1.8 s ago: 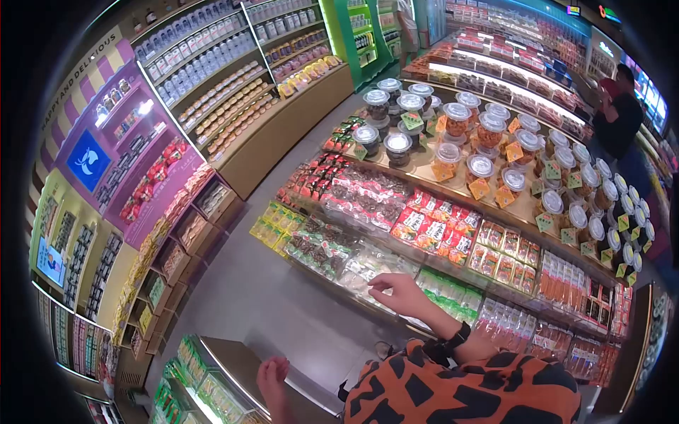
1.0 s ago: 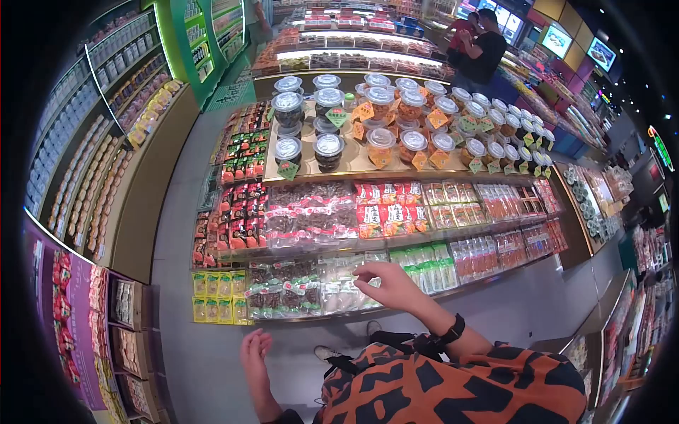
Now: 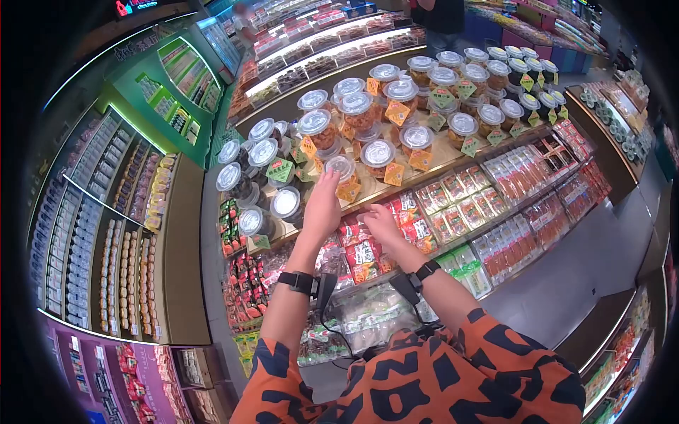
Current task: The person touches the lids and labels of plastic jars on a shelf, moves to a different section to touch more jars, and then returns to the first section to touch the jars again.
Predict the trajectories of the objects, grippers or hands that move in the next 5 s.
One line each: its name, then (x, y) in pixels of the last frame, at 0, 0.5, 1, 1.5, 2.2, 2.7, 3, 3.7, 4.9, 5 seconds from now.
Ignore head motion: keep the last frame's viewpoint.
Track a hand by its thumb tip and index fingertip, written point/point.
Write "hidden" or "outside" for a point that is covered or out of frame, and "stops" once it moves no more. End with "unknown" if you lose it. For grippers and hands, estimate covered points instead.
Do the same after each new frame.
left hand: (331, 198)/(336, 174) (341, 186)/(345, 165) (333, 185)/(345, 165) (334, 186)/(345, 164) (333, 187)/(345, 165) (334, 189)/(344, 165) (334, 189)/(345, 164) (363, 182)/(344, 166) (378, 167)/(384, 150) (378, 165)/(384, 151)
right hand: (357, 218)/(362, 206) (342, 196)/(355, 191) (356, 206)/(357, 214) (361, 203)/(364, 200) (365, 199)/(365, 196) (359, 198)/(355, 203) (360, 201)/(358, 202) (510, 285)/(504, 279) (393, 170)/(397, 177) (391, 172)/(395, 178)

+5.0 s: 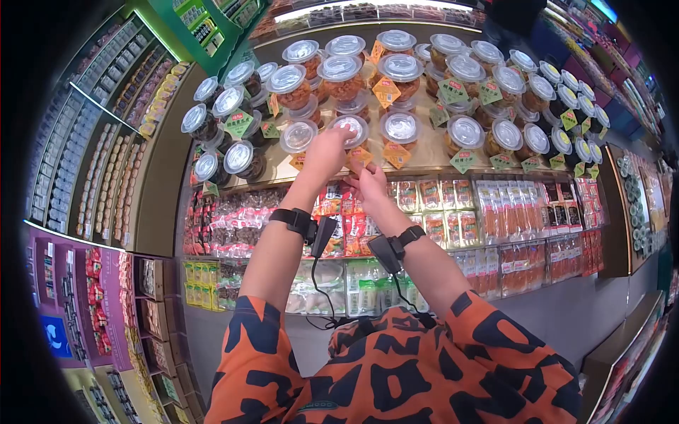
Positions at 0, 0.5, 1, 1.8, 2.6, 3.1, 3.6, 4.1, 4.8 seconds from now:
left hand: (339, 147)/(353, 132) (338, 143)/(352, 135) (334, 145)/(351, 134) (338, 148)/(352, 134) (359, 146)/(373, 129) (391, 144)/(408, 131) (392, 144)/(409, 131) (395, 146)/(409, 132) (397, 141)/(410, 117)
right hand: (355, 158)/(361, 164) (366, 170)/(366, 169) (366, 168)/(361, 171) (365, 178)/(367, 176) (398, 158)/(399, 162) (413, 175)/(412, 167) (416, 172)/(410, 170) (404, 169)/(398, 172) (415, 177)/(408, 178)

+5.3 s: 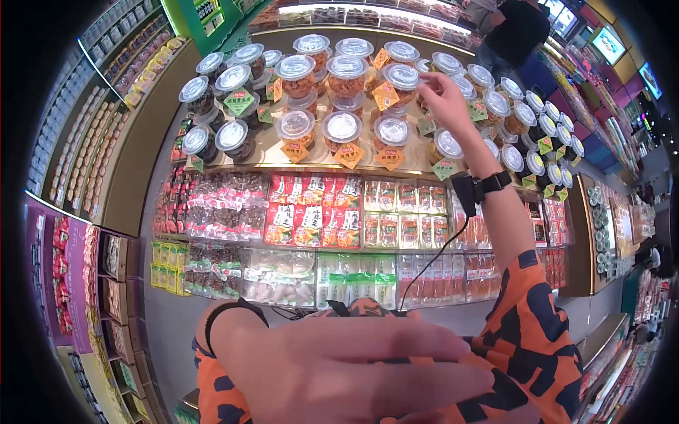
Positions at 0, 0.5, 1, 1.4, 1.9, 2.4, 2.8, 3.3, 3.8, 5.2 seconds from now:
left hand: (448, 387)/(466, 396) outside (283, 417)/outside outside (508, 253)/(511, 227) (494, 194)/(496, 168) (497, 180)/(494, 159) (497, 175)/(493, 160) (500, 151)/(487, 133) (499, 154)/(485, 136)
right hand: (420, 86)/(420, 79) (490, 136)/(486, 130) (508, 271)/(505, 268) (524, 247)/(520, 244) (553, 214)/(549, 212) (571, 257)/(567, 256) (581, 189)/(579, 187) (529, 107)/(527, 102) (501, 100)/(500, 93) (501, 103)/(488, 92)

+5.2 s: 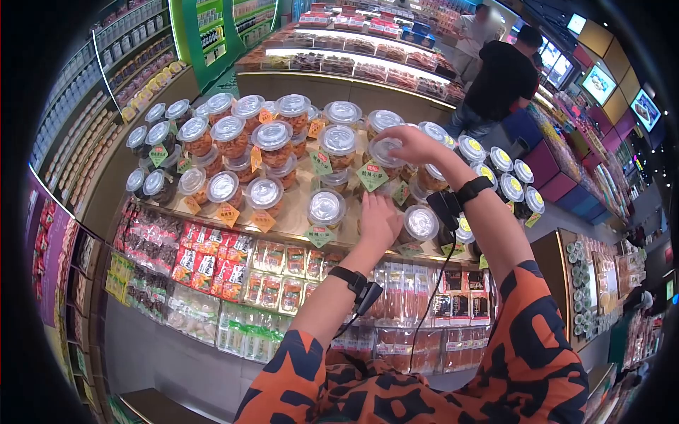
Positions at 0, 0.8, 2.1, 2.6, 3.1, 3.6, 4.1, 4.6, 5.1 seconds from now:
left hand: (401, 218)/(385, 195) (400, 219)/(385, 197) (429, 240)/(430, 222) (431, 241)/(427, 224) (428, 241)/(428, 224) stops
right hand: (392, 154)/(376, 141) (396, 154)/(379, 139) (440, 170)/(439, 155) (437, 161)/(439, 152) (438, 163)/(443, 151) (441, 164)/(437, 150) (443, 165)/(431, 150) (444, 169)/(431, 154) (443, 170)/(434, 155)

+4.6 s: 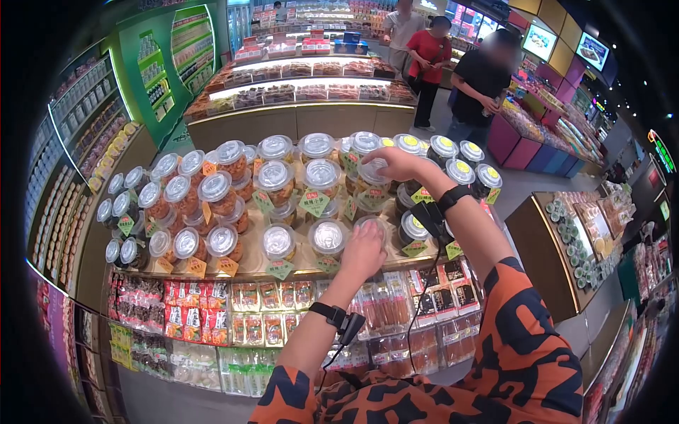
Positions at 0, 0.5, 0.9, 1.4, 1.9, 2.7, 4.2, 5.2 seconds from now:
clear snack jar with green tag: (373, 177) (374, 179) (359, 179) stops
left hand: (380, 250)/(378, 231) (380, 251)/(379, 230) (353, 242)/(340, 216) (235, 226)/(258, 219) (234, 230)/(264, 224) (231, 231)/(264, 223) (181, 264)/(214, 255) (180, 240)/(205, 236)
right hand: (380, 174)/(364, 164) (376, 177)/(365, 164) (334, 182)/(331, 171) (259, 178)/(270, 161) (267, 178)/(270, 163) (266, 184)/(263, 165) (214, 200)/(222, 193) (205, 191)/(209, 175)

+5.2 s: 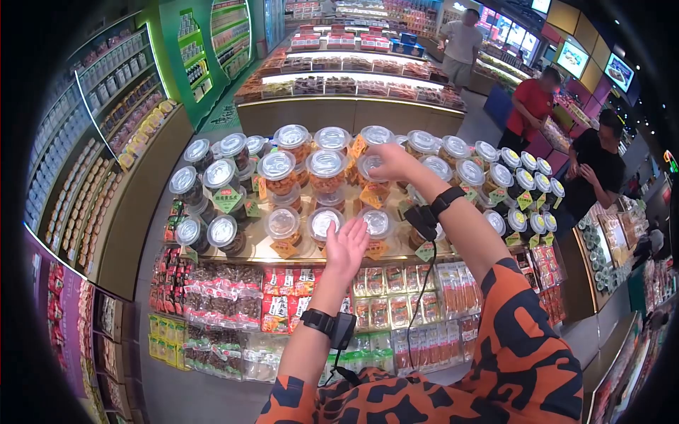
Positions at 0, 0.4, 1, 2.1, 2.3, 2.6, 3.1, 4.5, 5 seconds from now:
left hand: (332, 220)/(355, 217) (350, 182)/(350, 171) (359, 177)/(367, 162) (373, 172)/(384, 164) (373, 172)/(385, 165) (373, 172)/(384, 164) (371, 174)/(385, 165) (368, 216)/(372, 192) (342, 248)/(340, 227)
right hand: (371, 171)/(368, 156) (376, 172)/(371, 154) (378, 173)/(371, 154) (388, 207)/(390, 203) (396, 209)/(396, 200) (397, 205)/(388, 203) (382, 207)/(377, 211) (422, 270)/(422, 257) (403, 284)/(399, 273)

